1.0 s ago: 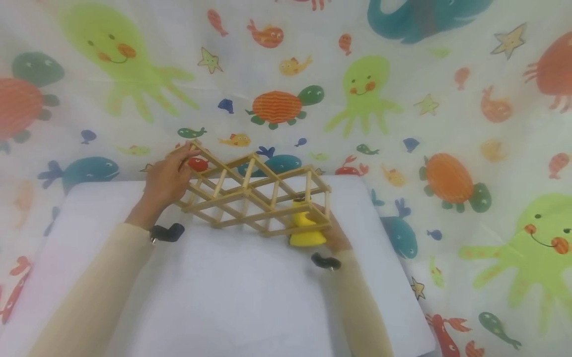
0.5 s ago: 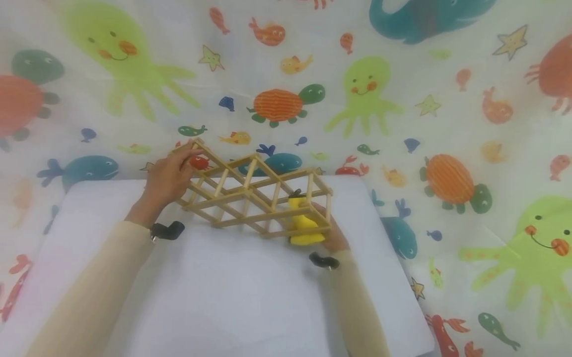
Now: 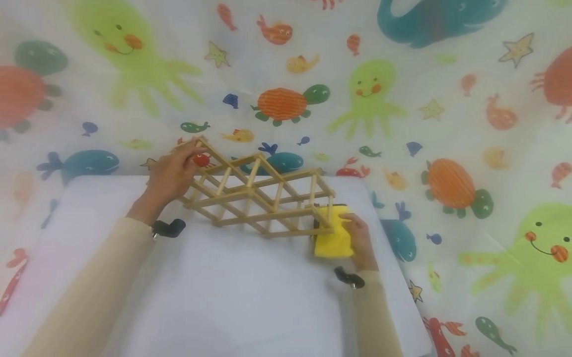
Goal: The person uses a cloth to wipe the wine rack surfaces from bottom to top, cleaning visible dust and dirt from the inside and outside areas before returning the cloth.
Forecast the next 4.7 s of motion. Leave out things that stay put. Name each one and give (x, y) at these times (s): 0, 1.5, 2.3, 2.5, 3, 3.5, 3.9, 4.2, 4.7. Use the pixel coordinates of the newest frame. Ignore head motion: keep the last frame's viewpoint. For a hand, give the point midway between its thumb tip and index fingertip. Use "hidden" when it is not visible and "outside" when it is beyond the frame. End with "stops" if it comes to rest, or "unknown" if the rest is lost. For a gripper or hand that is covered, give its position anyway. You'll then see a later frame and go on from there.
yellow cloth with dark trim: (332, 232) (334, 199) (343, 197) (340, 196) (340, 198) (322, 201) (304, 201) (295, 193) (292, 193)
right hand: (341, 216) (336, 190) (348, 202) (347, 200) (346, 197) (324, 204) (307, 200) (297, 197) (293, 195)

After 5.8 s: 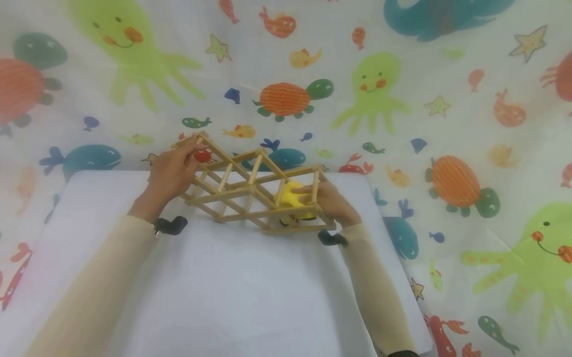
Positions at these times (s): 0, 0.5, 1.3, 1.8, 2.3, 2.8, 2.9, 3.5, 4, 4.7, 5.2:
yellow cloth with dark trim: (293, 199) (288, 202) (292, 201) (293, 201) (299, 201) (342, 188) (343, 175) (274, 158) (281, 177) (287, 189) (282, 185)
right hand: (293, 196) (292, 197) (295, 197) (293, 202) (308, 197) (353, 174) (359, 168) (284, 154) (280, 174) (284, 185) (278, 183)

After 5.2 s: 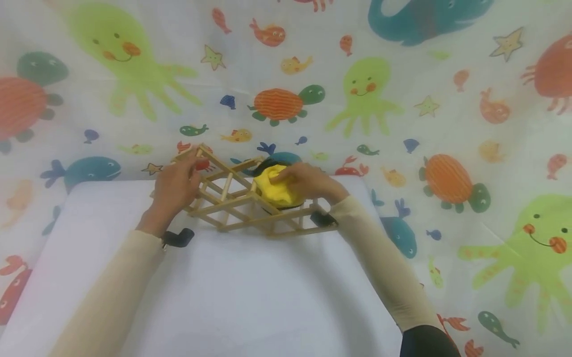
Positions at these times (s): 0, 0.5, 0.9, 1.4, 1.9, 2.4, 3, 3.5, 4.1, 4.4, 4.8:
yellow cloth with dark trim: (277, 186) (274, 189) (282, 187) (286, 187) (279, 194) (276, 191) (267, 191) (279, 179) (270, 143) (256, 161) (263, 155)
right hand: (273, 184) (271, 184) (283, 180) (283, 181) (277, 193) (278, 186) (266, 188) (283, 174) (277, 144) (259, 168) (267, 156)

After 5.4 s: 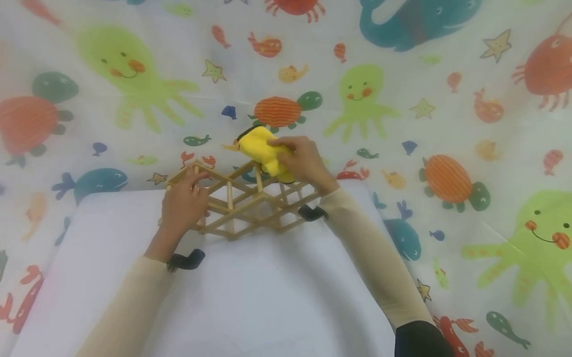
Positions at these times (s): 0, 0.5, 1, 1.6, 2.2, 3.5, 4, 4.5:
yellow cloth with dark trim: (265, 151) (251, 161) (240, 154) (213, 142) (220, 172) (213, 189) (210, 189) (197, 165)
left hand: (198, 180) (193, 185) (191, 184) (191, 184) (191, 183) (193, 189) (194, 189) (183, 184)
right hand: (267, 152) (259, 156) (246, 151) (223, 137) (217, 166) (211, 185) (208, 191) (204, 161)

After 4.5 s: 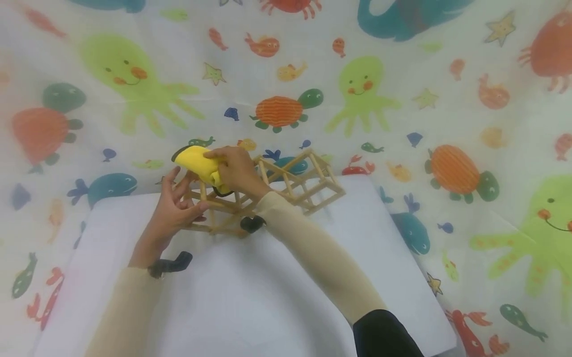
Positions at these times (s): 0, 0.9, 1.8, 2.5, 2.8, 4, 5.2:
yellow cloth with dark trim: (200, 165) (205, 151) (198, 167) (195, 182) (212, 172) (222, 191) (255, 168)
left hand: (188, 184) (179, 188) (170, 212) stops
right hand: (207, 161) (216, 147) (209, 166) (203, 183) (216, 170) (229, 189) (262, 162)

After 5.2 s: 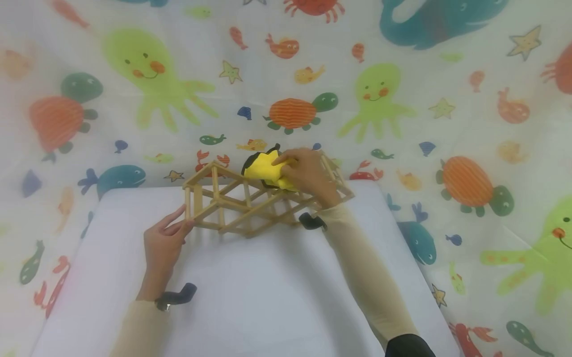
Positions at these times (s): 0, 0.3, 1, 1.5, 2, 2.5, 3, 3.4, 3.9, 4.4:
yellow cloth with dark trim: (267, 169) (278, 155) (268, 162) (222, 149) (202, 164) (173, 156) (189, 162) (178, 175) (176, 191) (174, 192)
left hand: (181, 211) (181, 210) (181, 209) (182, 210) (183, 214) (185, 221) (182, 224) (183, 226) (183, 223) (181, 218)
right hand: (275, 163) (287, 156) (273, 164) (232, 149) (203, 166) (185, 152) (193, 158) (183, 171) (179, 186) (180, 188)

